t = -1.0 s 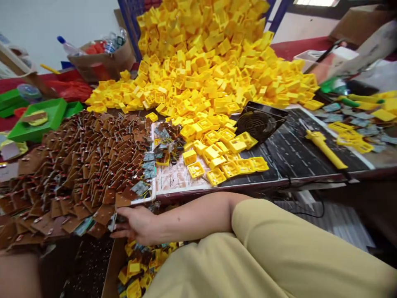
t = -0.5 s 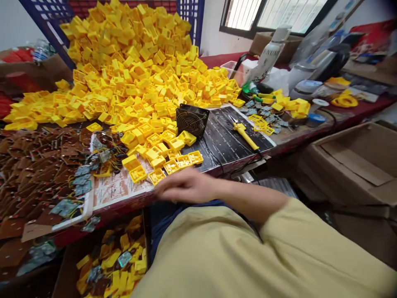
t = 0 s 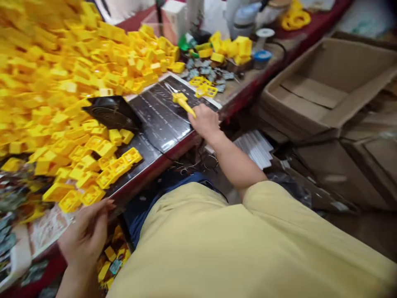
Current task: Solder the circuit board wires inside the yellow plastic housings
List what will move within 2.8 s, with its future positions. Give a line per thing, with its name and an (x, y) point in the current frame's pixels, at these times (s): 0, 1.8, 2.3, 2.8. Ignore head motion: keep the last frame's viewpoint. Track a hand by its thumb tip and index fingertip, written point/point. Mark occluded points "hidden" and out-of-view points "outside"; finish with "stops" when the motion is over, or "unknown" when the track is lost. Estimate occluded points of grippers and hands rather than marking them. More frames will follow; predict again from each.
yellow soldering gun: (184, 103) hidden hidden (100, 155)
small wired circuit board: hidden hidden (11, 211) outside
left hand: (109, 211)/(104, 203) (99, 209)/(97, 201) (19, 213)/(13, 207) outside

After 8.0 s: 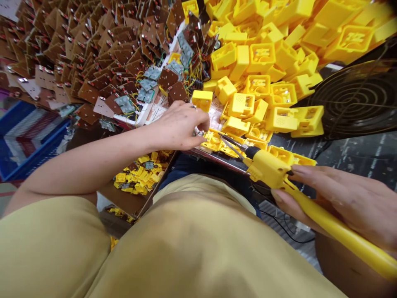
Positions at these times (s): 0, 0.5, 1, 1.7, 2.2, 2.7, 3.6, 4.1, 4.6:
yellow soldering gun: (276, 175) (278, 167) (263, 166) (269, 161) (282, 144) (297, 126) (268, 132) (274, 154) (280, 174)
yellow plastic housing: (212, 141) (212, 141) (212, 141) (212, 141) (212, 141) (212, 141) (207, 123) (205, 121) hidden
small wired circuit board: hidden hidden hidden hidden hidden (181, 78) (195, 88) stops
left hand: (200, 137)/(201, 134) (200, 127)/(200, 129) (204, 129)/(202, 135) (204, 128)/(200, 135) (187, 88)/(182, 88) (184, 42)/(169, 47) (210, 138)/(215, 141) (214, 141)/(211, 144) (217, 135)/(213, 138)
right hand: (277, 182)/(305, 161) (272, 177)/(288, 177) (257, 178)/(260, 175) (274, 179)/(269, 176) unknown

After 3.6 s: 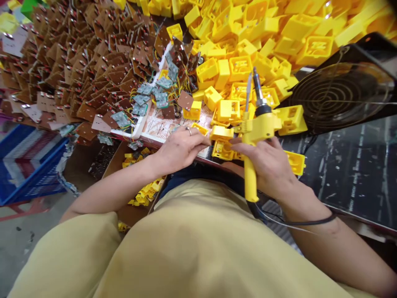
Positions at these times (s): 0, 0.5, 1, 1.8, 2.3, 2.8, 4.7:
yellow soldering gun: (254, 134) (263, 153) (272, 172) (292, 168) (286, 173) (280, 179) (321, 141)
left hand: (203, 144)/(209, 146) (207, 146)/(205, 149) (210, 140)/(207, 143) (209, 140)/(207, 143) (209, 137)/(209, 135) (208, 143)/(205, 149) (212, 142)/(207, 144)

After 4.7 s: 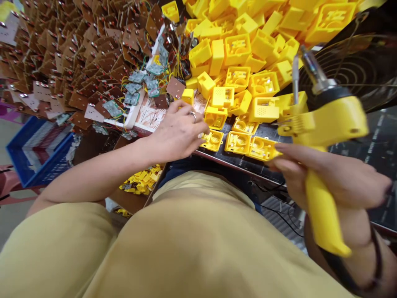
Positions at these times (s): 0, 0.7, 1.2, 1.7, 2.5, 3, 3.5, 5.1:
yellow soldering gun: (316, 132) (248, 134) (260, 128) (259, 127) (256, 126) (250, 123) (212, 117) hidden
yellow plastic housing: hidden (187, 123) (175, 132) hidden hidden hidden hidden hidden
yellow plastic housing: (212, 140) (198, 143) (175, 155) hidden hidden hidden hidden hidden
yellow plastic housing: (238, 143) (229, 142) (232, 144) (230, 143) (227, 139) (223, 141) hidden (231, 141)
yellow plastic housing: (215, 118) (215, 118) (215, 118) (215, 118) (207, 130) (204, 140) (199, 137) (210, 135)
small wired circuit board: hidden (175, 130) (153, 141) hidden hidden hidden hidden hidden
small wired circuit board: (176, 88) (176, 88) (176, 88) (176, 88) (176, 88) (176, 88) outside hidden
left hand: (202, 132)/(198, 135) (183, 140)/(182, 123) (161, 151)/(162, 137) unknown
right hand: (266, 159)/(266, 149) (229, 151)/(231, 146) (229, 153)/(238, 140) unknown

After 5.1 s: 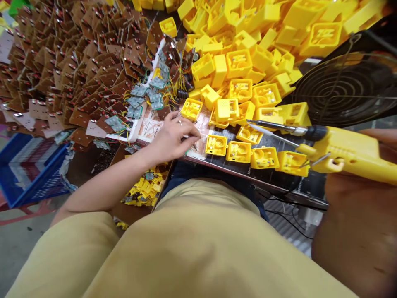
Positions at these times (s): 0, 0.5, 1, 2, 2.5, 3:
yellow soldering gun: hidden (296, 173) (274, 173) (309, 165) (330, 160) (259, 130)
left hand: (195, 135)/(195, 137) (203, 144)/(204, 146) (202, 143)/(200, 146) (202, 142)/(202, 146) (205, 142)/(204, 145) (201, 145)/(202, 149)

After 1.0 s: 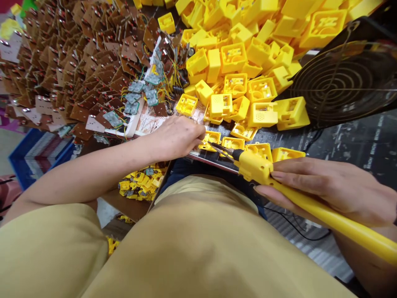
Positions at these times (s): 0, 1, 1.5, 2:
yellow soldering gun: (261, 168) (294, 160) (315, 155) (249, 125)

